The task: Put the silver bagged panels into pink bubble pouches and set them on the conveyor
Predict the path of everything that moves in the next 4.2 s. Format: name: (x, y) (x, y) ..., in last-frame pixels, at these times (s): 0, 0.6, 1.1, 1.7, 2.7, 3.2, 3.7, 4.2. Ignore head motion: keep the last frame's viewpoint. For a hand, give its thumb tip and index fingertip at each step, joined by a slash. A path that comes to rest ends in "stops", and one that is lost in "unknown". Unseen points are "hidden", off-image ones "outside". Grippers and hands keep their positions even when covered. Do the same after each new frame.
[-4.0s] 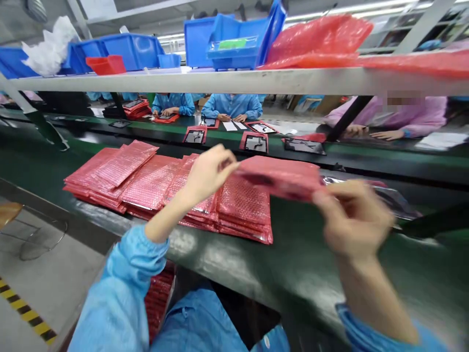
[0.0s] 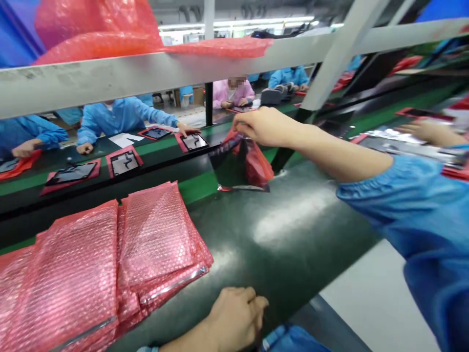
pink bubble pouch: (255, 161) (235, 182) (224, 220) (221, 234) (254, 249) (239, 224) (240, 221) (243, 219)
silver bagged panel: (234, 166) (204, 181) (249, 229) (237, 235) (308, 290) (357, 327) (332, 322) (325, 301)
left hand: (259, 315)/(269, 309) (237, 210)/(268, 214) (234, 230)/(238, 231) (219, 228)/(222, 227) (272, 306)/(267, 282) (263, 259)/(255, 261) (256, 266)/(259, 261) (241, 258)/(245, 254)
right hand: (235, 128)/(236, 128) (244, 127)/(242, 128) (301, 230)/(293, 228) (279, 251)/(288, 264) unknown

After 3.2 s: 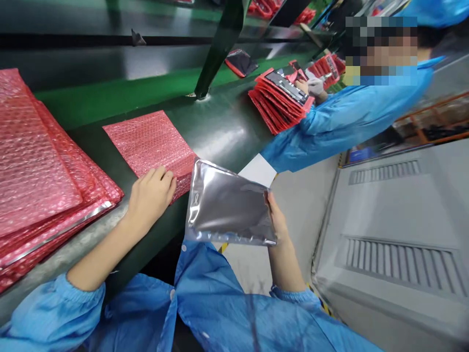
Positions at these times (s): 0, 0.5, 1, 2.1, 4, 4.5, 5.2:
pink bubble pouch: (150, 149) (152, 145) (157, 143) (181, 147) (152, 209) (157, 210) (150, 215)
silver bagged panel: (231, 204) (219, 207) (218, 196) (227, 188) (171, 276) (167, 282) (169, 281)
left hand: (175, 179)/(170, 183) (169, 187)/(173, 183) (156, 184)/(160, 180) (185, 197)/(189, 189) (127, 281)/(133, 274) (127, 269)/(133, 257) (117, 274)/(126, 268)
right hand: (266, 191)/(252, 193) (262, 188)/(243, 199) (260, 189)/(242, 197) (272, 187)/(249, 187) (190, 237)/(192, 236) unknown

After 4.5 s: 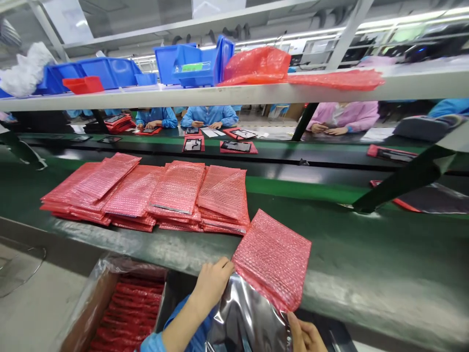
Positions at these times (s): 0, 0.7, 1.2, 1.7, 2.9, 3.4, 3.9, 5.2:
pink bubble pouch: (273, 258) (267, 256) (254, 261) (257, 262) (245, 312) (245, 299) (246, 296) (248, 299)
silver bagged panel: (248, 321) (250, 322) (241, 339) outside outside outside outside outside
left hand: (233, 272)/(236, 272) (229, 266)/(231, 271) (213, 277)/(216, 284) (214, 281)/(216, 279) (217, 345)/(211, 314) (213, 343)/(207, 319) unknown

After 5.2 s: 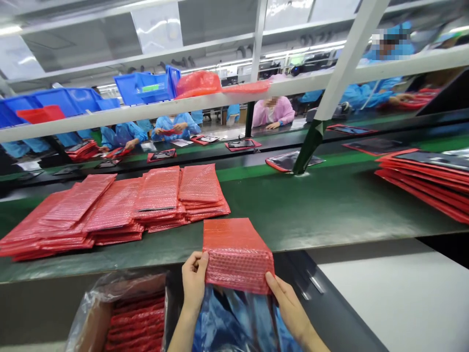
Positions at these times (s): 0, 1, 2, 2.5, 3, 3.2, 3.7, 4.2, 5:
pink bubble pouch: (237, 255) (235, 247) (229, 256) (230, 254) (233, 249) (234, 249) (228, 247) (232, 251) (234, 275)
silver bagged panel: (234, 318) (241, 307) (236, 314) (238, 321) (239, 339) (241, 348) (242, 350) (245, 348) outside
left hand: (206, 255)/(208, 266) (206, 253)/(209, 260) (206, 259)/(206, 258) (220, 283)/(206, 266) (200, 268)/(201, 261) (203, 285)/(207, 277) (211, 289)/(208, 287) (216, 292)/(208, 283) (208, 322)/(205, 325)
right hand: (266, 275)/(251, 274) (258, 261)/(247, 274) (254, 301)/(239, 282) (253, 299)/(238, 286) (249, 304)/(242, 300) (253, 304)/(249, 309) (263, 295)/(262, 275) (272, 285)/(268, 286) (278, 340)/(268, 336)

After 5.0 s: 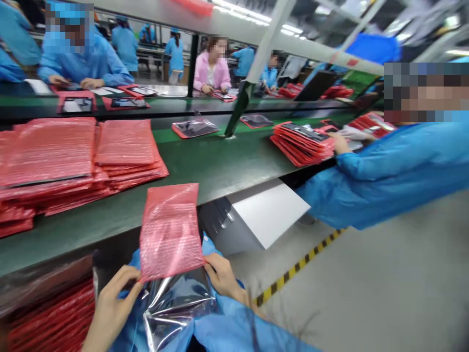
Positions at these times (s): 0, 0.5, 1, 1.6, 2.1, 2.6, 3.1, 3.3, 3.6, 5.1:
pink bubble pouch: (171, 232) (162, 270) (222, 259) (242, 191) (206, 103) (126, 142) stops
silver bagged panel: (178, 301) (184, 314) (261, 261) hidden hidden hidden hidden hidden hidden hidden
silver bagged panel: (196, 127) (196, 127) (196, 127) (196, 127) (196, 127) (196, 127) (196, 127) (172, 121) (170, 125) (157, 113)
right hand: (205, 264)/(198, 264) (205, 286)/(202, 285) (277, 254)/(264, 269) (295, 190)/(298, 216) (251, 54)/(250, 87) (162, 159)/(158, 164) (174, 144)/(173, 146) (194, 131)/(198, 131) (194, 128)/(197, 134) (176, 120)/(178, 122)

